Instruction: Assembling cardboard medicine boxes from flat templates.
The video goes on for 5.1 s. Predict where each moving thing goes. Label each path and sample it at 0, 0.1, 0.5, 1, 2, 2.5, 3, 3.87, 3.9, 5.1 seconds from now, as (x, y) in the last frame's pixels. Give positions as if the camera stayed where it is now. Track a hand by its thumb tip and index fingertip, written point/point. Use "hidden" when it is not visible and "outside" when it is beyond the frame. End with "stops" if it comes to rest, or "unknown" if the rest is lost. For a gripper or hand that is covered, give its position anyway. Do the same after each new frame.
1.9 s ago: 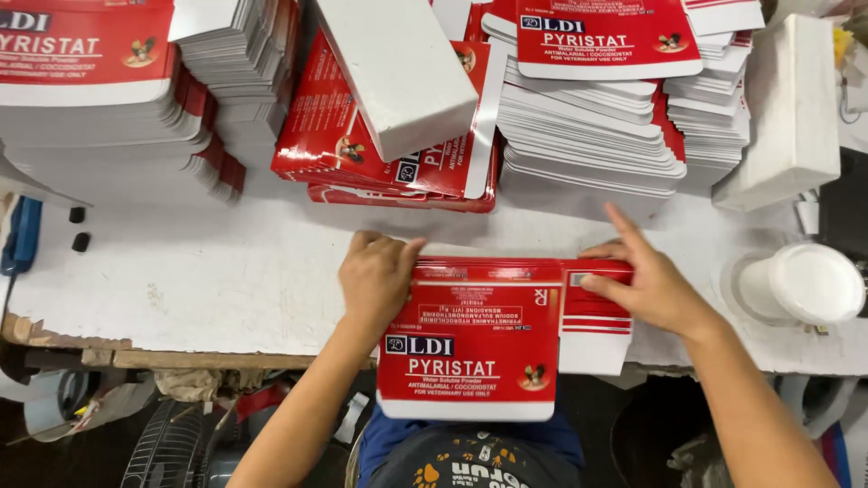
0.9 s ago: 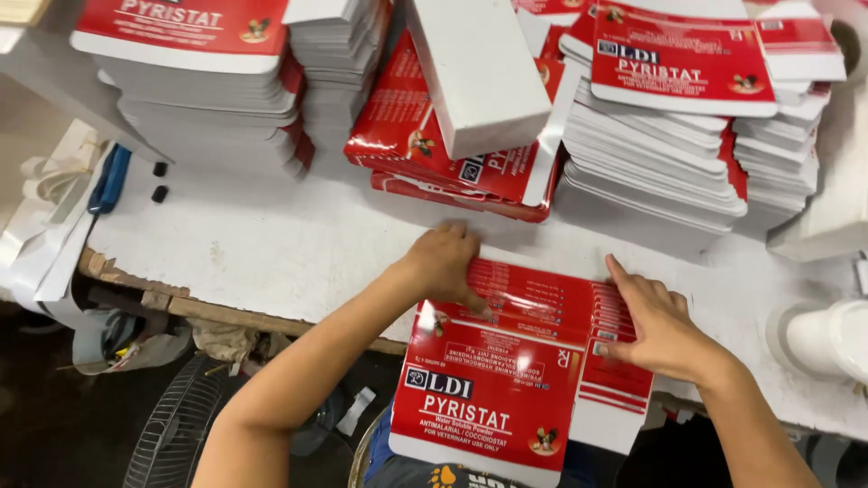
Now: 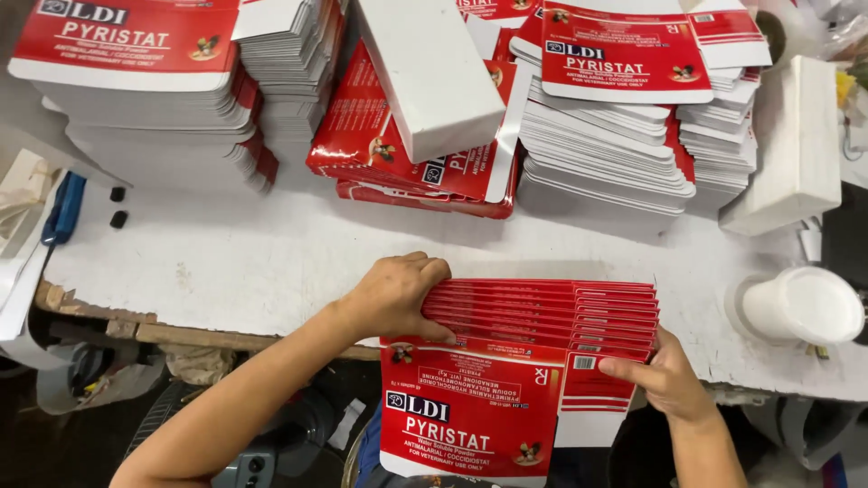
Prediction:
bundle of folded red cartons: (509, 373) (507, 366) (520, 187) (297, 136) (16, 153) (285, 25) (438, 92) (408, 93) (404, 98) (441, 81)
white rectangular block: (431, 75) (431, 75) (431, 75) (427, 68) (421, 55) (577, 83) (821, 126) (448, 41) (447, 47) (461, 23)
left hand: (448, 340)/(436, 284) (443, 337)/(436, 272) (390, 322)/(383, 265) (454, 322)/(435, 278) (169, 327)/(114, 277) (262, 185)/(238, 109) (408, 160)/(403, 140) (428, 164)/(425, 152) (424, 165)/(428, 158) (491, 104)/(484, 72)
right hand: (605, 368)/(597, 327) (609, 360)/(604, 327) (694, 314)/(690, 266) (506, 287)/(517, 239) (376, 63)/outside (459, 27)/outside (861, 226)/outside (408, 81)/outside (408, 76)/outside (603, 93)/(650, 47)

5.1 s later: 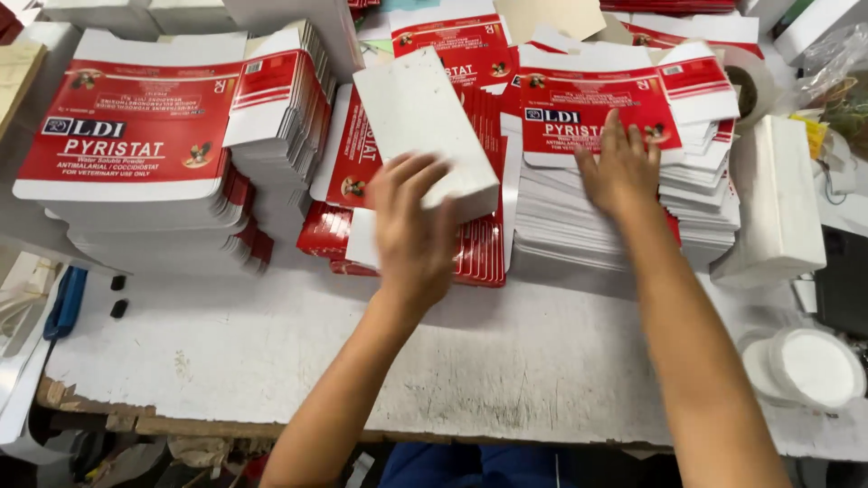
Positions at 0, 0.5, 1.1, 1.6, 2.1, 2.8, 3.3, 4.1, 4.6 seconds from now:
stack of flat red-and-white box templates: (613, 108) (613, 108) (630, 122) (627, 123) (630, 123) (627, 129) (632, 127) (536, 294) (525, 303)
left hand: (451, 196)/(443, 165) (556, 77)/(506, 69) (537, 120)/(516, 122) (552, 105)/(497, 102) (563, 109)/(519, 120) (555, 114)/(516, 125) (566, 102)/(553, 112) (385, 322)/(394, 289) (367, 357)/(364, 326)
right hand: (572, 151)/(612, 106) (589, 159)/(626, 119) (604, 176)/(646, 129) (607, 174)/(644, 137) (639, 182)/(669, 139) (720, 181)/(794, 131) (732, 215)/(819, 143) (746, 286)/(716, 227) (623, 363)/(645, 298)

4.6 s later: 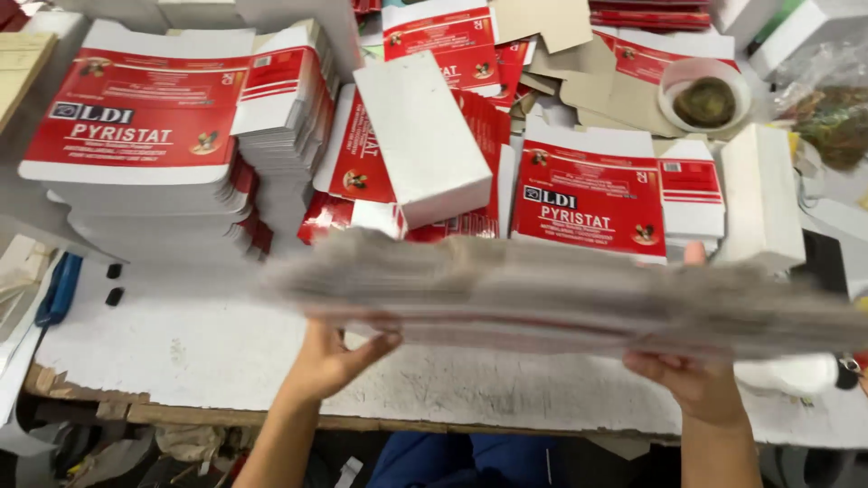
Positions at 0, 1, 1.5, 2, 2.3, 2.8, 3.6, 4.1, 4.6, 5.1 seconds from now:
stack of flat red-and-white box templates: (549, 296) (515, 349) (661, 176) (605, 185) (609, 186) (619, 184) (583, 178) stops
left hand: (391, 347)/(387, 317) (386, 386)/(398, 372) (599, 105)/(579, 105) (555, 59)/(514, 35) (516, 277)/(553, 190) (523, 246)/(562, 185) (398, 353)/(379, 326) (366, 343)/(356, 327) (365, 339)/(358, 326) (385, 378)/(380, 360)
right hand: (639, 358)/(661, 295) (608, 407)/(640, 357) (794, 178)/(829, 137) (688, 171)/(691, 155) (683, 165)/(692, 150) (688, 161)/(725, 125) (699, 215)/(728, 184) (562, 319)/(570, 317) (561, 305)/(564, 302) (558, 308)/(559, 306)

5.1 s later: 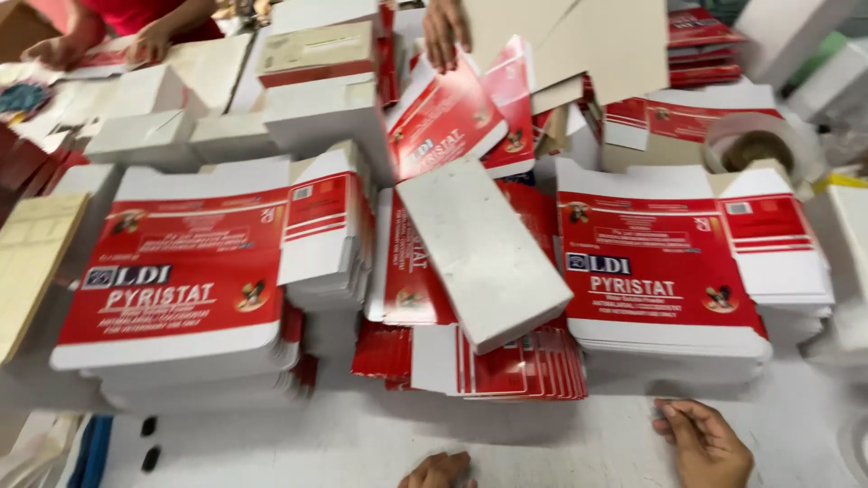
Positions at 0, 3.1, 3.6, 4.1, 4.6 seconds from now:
right hand: (671, 410)/(671, 405) (696, 443)/(695, 434) (693, 441)/(693, 432) (698, 447)/(704, 433) outside/(634, 465)

